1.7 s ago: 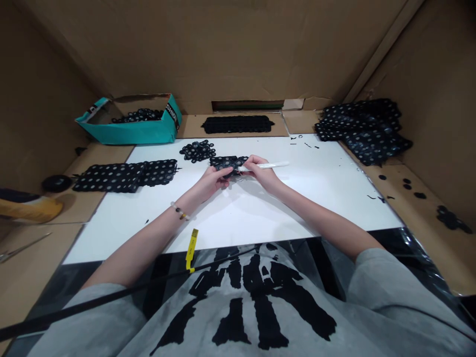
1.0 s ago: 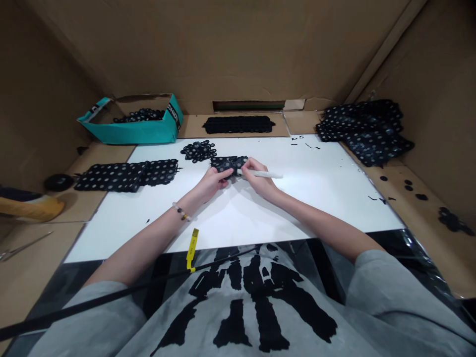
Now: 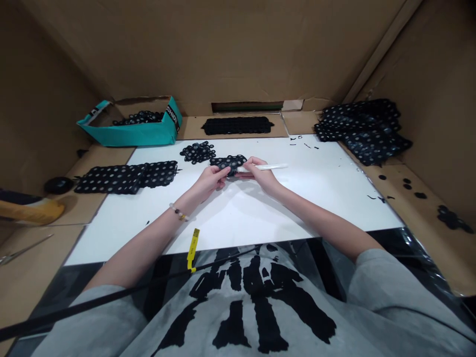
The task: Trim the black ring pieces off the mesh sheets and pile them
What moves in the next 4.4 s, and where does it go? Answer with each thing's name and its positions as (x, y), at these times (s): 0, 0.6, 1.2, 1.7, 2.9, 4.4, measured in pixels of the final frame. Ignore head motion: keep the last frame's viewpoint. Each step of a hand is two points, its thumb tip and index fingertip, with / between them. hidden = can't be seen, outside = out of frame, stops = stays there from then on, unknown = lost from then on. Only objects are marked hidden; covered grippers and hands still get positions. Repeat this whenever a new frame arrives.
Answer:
white pen-shaped craft knife: (263, 168) (257, 175) (261, 167) (263, 169) (264, 166) (280, 150)
right hand: (241, 163)/(247, 168) (239, 170)/(243, 175) (243, 161)/(248, 167) (242, 166)/(246, 171) (245, 165)/(248, 170) (257, 156)/(261, 160)

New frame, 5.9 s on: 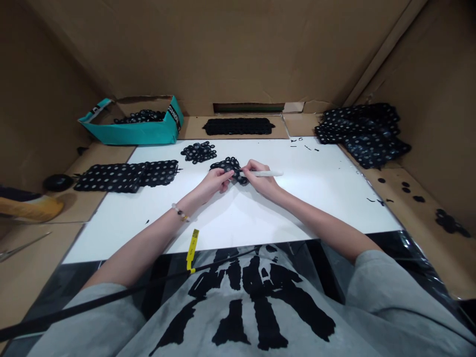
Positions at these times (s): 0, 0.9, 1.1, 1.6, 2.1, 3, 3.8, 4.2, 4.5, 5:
white pen-shaped craft knife: (262, 174) (262, 171) (261, 172) (256, 177) (268, 165) (257, 176) (263, 170) (258, 174) (261, 171) (264, 169)
black ring mesh sheet: (231, 170) (232, 172) (232, 172) (231, 171) (237, 176) (234, 175) (240, 178) stops

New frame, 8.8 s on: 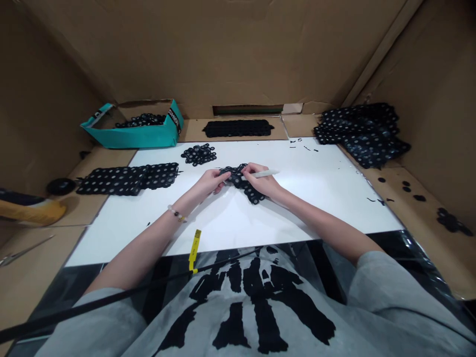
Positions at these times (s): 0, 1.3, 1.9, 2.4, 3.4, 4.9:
white pen-shaped craft knife: (260, 175) (257, 178) (262, 173) (262, 174) (259, 178) (270, 162)
left hand: (231, 174)/(225, 181) (237, 181)/(224, 187) (237, 178)/(227, 184) (237, 179)/(228, 184) (236, 180)/(228, 186) (222, 169)/(222, 168)
right hand: (245, 172)/(247, 178) (242, 175)/(244, 179) (244, 170)/(244, 175) (244, 171)/(243, 176) (241, 175)/(242, 180) (265, 162)/(263, 155)

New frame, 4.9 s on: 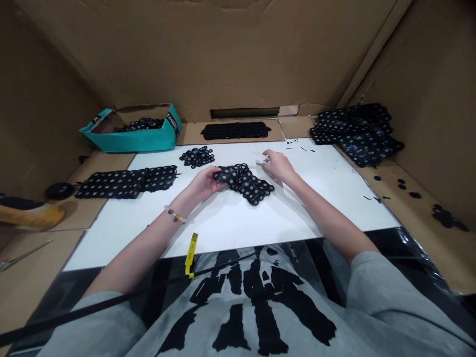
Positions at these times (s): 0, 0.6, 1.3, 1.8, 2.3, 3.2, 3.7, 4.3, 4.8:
black ring mesh sheet: (244, 182) (238, 179) (214, 188) (216, 189) (212, 189) (217, 191) (214, 190) (214, 188) (220, 188)
left hand: (221, 171)/(220, 170) (218, 165)/(217, 167) (179, 185)/(173, 183) (241, 179)/(241, 173) (242, 175)/(239, 174) (200, 152)/(203, 152) (234, 173)/(232, 170) (232, 171)/(235, 173) (213, 162)/(214, 161)
right hand: (263, 163)/(261, 156) (241, 171)/(243, 171) (252, 191)/(249, 189) (248, 180)/(248, 176) (241, 177)/(239, 177) (248, 175)/(253, 177) (239, 179)/(243, 175) (239, 179)/(241, 169) (242, 179)/(244, 175)

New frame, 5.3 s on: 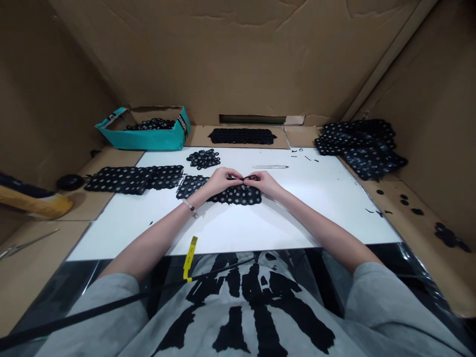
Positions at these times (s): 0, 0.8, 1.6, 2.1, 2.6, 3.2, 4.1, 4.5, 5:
black ring mesh sheet: (222, 191) (224, 190) (226, 192) (227, 193) (227, 191) (233, 191) (233, 192) (232, 191) (236, 194)
left hand: (243, 182)/(241, 181) (234, 179)/(234, 178) (234, 173)/(234, 175) (226, 169)/(225, 165) (216, 156)/(217, 159) (241, 181)/(240, 184) (243, 183)/(240, 182) (214, 156)/(216, 157) (242, 186)/(240, 180)

